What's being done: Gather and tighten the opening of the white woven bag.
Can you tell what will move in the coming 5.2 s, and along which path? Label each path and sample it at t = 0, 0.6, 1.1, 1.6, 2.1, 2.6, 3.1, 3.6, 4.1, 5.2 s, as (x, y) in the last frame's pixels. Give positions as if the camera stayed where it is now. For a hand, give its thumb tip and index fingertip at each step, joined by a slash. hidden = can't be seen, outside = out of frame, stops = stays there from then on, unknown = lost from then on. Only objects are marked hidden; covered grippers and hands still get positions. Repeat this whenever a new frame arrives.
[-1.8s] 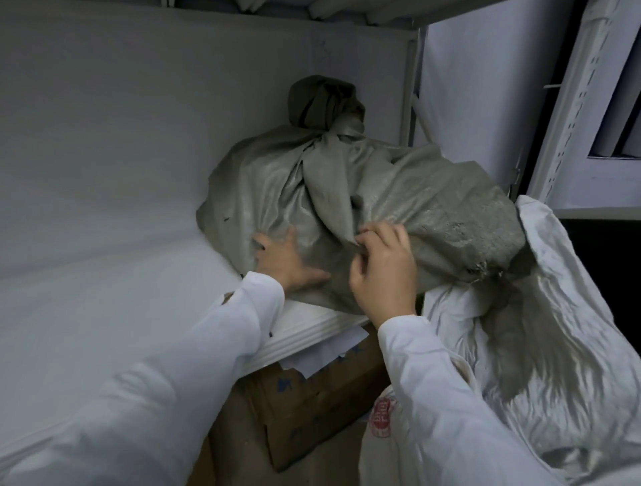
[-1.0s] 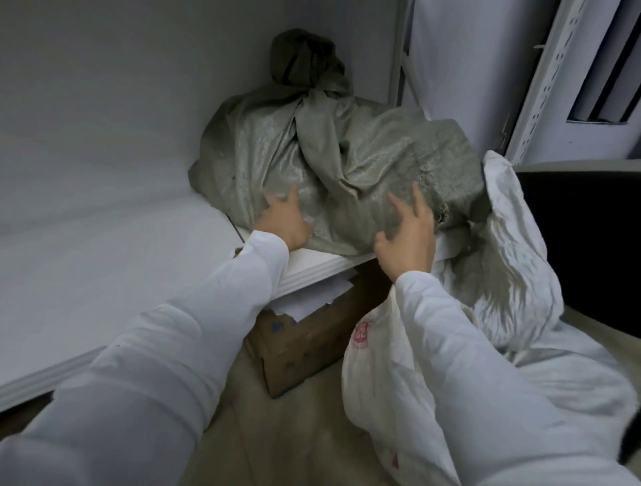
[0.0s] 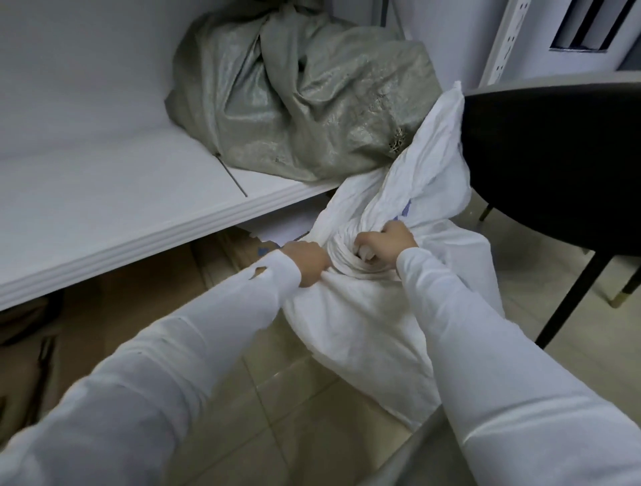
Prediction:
green woven bag: (301, 95) (301, 95) (301, 95) (300, 73) (240, 87) stops
white woven bag with red print: (376, 291) (197, 344) (143, 360) (178, 317) (156, 377) outside outside outside outside outside
left hand: (318, 268)/(318, 274) (78, 295)/(84, 291) (146, 197)/(149, 182) (220, 150)/(212, 128) (143, 309)/(106, 293) outside outside outside outside outside
right hand: (354, 246)/(364, 250) (137, 264)/(153, 264) (218, 167)/(225, 184) (304, 144)/(307, 126) (203, 216)/(203, 201) (59, 161)/(168, 93) (8, 191)/(27, 177) (73, 41)/(84, 18) (3, 165)/(62, 169) (46, 143)/(79, 151)

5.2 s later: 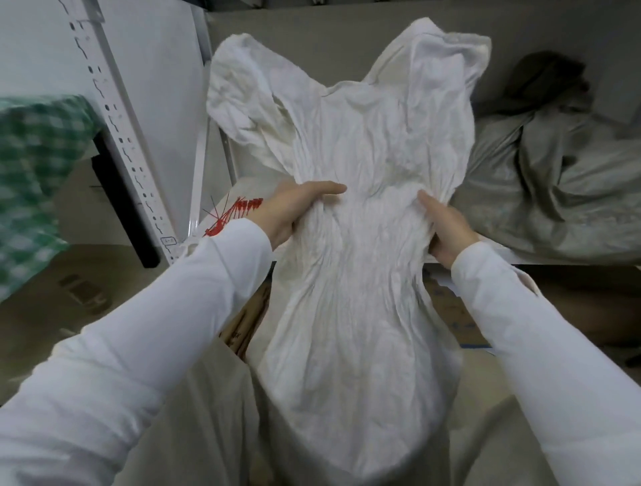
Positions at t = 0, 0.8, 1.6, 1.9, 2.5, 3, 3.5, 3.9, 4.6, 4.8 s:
white woven bag with red print: (356, 286) (360, 303) (368, 332) (364, 338) (367, 363) (358, 374) (362, 358) (361, 365) (371, 378) (380, 370)
left hand: (346, 193)/(338, 194) (349, 261)/(344, 240) (372, 260)/(380, 248) (380, 265)/(363, 239) (394, 306)/(386, 274) (377, 273)/(362, 266) (389, 271)/(381, 265) (376, 261)/(368, 256) (386, 281)/(378, 293) (387, 286)/(382, 286)
right hand: (412, 192)/(409, 195) (417, 219)/(416, 210) (357, 235)/(357, 237) (365, 247)/(380, 238) (356, 254)/(364, 252) (342, 342)/(375, 329) (383, 310)/(384, 303) (384, 296)/(384, 274) (366, 311)/(378, 295) (382, 299)/(382, 299)

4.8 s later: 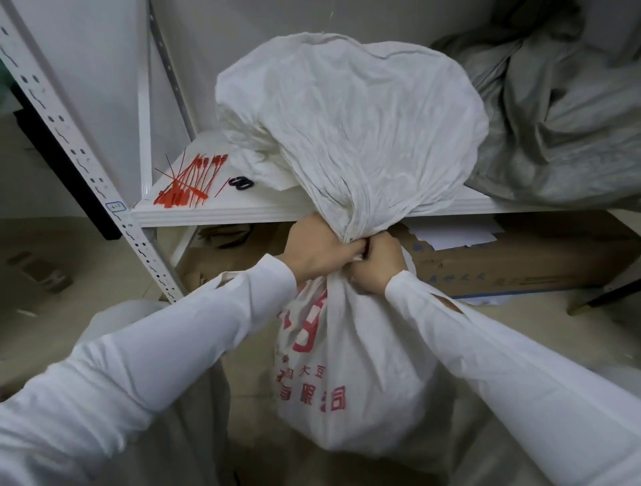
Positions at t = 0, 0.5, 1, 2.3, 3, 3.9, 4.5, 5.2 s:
white woven bag with red print: (356, 331) (367, 313) (357, 335) (359, 325) (364, 321) (351, 322) (354, 315) (367, 333)
left hand: (361, 242)/(355, 242) (375, 230)/(371, 218) (374, 234)/(367, 244) (357, 242)/(354, 253) (331, 235)/(345, 233) (318, 201)/(319, 203) (319, 221)/(337, 224) (361, 218)/(356, 223)
right hand: (356, 257)/(356, 257) (369, 251)/(360, 242) (345, 270)/(351, 250) (362, 242)/(361, 248) (345, 221)/(352, 202) (326, 242)/(317, 196) (333, 202)/(345, 190) (339, 208)/(341, 222)

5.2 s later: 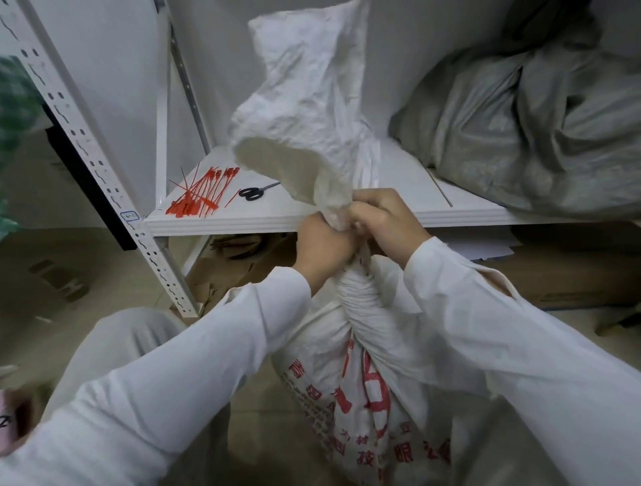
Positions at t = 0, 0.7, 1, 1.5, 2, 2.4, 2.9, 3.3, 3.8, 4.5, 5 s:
white woven bag with red print: (371, 346) (373, 348) (371, 356) (386, 367) (374, 363) (373, 362) (375, 366) (382, 373) (380, 377) (370, 380) (357, 375)
left hand: (366, 225)/(361, 231) (354, 242)/(361, 245) (363, 243)/(352, 243) (395, 285)/(335, 214) (367, 230)/(355, 238) (339, 251)/(339, 248) (361, 235)/(342, 234) (378, 262)/(351, 233) (371, 243)/(352, 235) (327, 228)/(313, 239) (324, 213)/(319, 225)
right hand: (342, 214)/(344, 229) (354, 225)/(363, 211) (338, 245)/(361, 216) (369, 222)/(387, 210) (345, 218)/(356, 236) (349, 227)/(373, 227) (366, 219)/(383, 209) (385, 214)/(404, 205) (339, 216)/(342, 234) (328, 314)/(369, 300) (308, 295)/(357, 278)

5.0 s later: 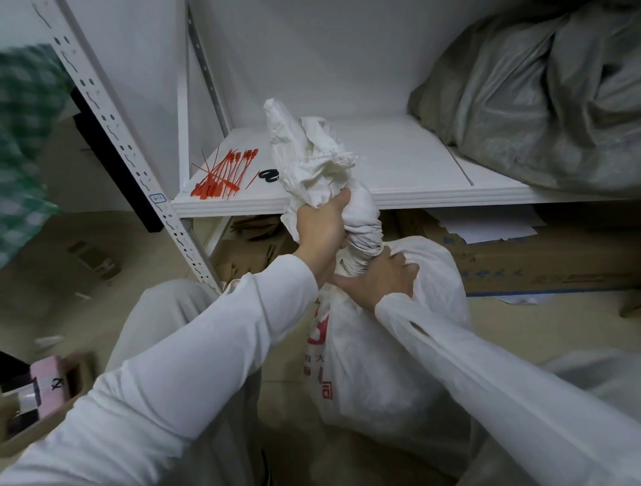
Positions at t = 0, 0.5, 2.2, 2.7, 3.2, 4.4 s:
white woven bag with red print: (376, 346) (352, 334) (358, 320) (353, 327) stops
left hand: (345, 192)/(340, 203) (328, 165)/(326, 180) (329, 219)/(316, 217) (353, 245)/(332, 223) (324, 229)/(316, 228) (321, 224)/(332, 225)
right hand: (328, 272)/(376, 257) (347, 251)/(362, 238) (331, 215)/(339, 201) (321, 208)/(333, 205) (290, 245)/(286, 206) (366, 278)/(357, 268)

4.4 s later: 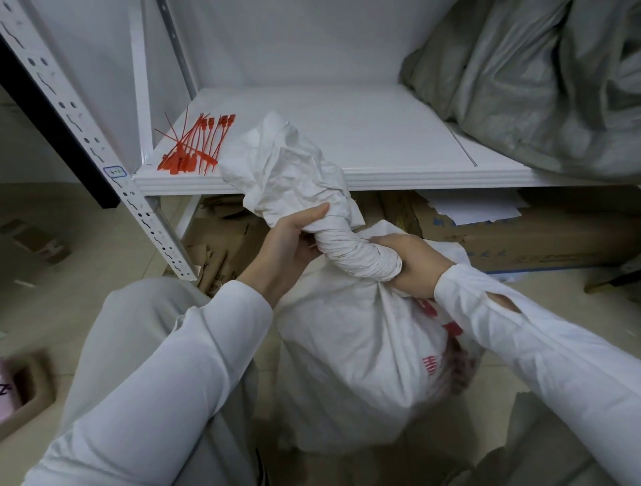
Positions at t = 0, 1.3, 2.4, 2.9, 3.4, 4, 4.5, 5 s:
white woven bag with red print: (361, 326) (368, 345) (365, 340) (368, 333) (369, 330) (356, 332) (347, 323) (350, 313)
left hand: (330, 211)/(342, 212) (329, 228)/(341, 256) (344, 269)/(327, 259) (362, 246)/(345, 235) (379, 281)/(355, 243) (353, 258)/(339, 248) (321, 243)/(313, 229) (335, 265)/(326, 215)
right hand: (374, 270)/(362, 257) (362, 285)/(335, 231) (375, 274)/(381, 241) (359, 243)/(374, 242) (375, 240)/(381, 241) (373, 245)/(362, 230) (349, 212)/(344, 234) (349, 233)/(344, 224)

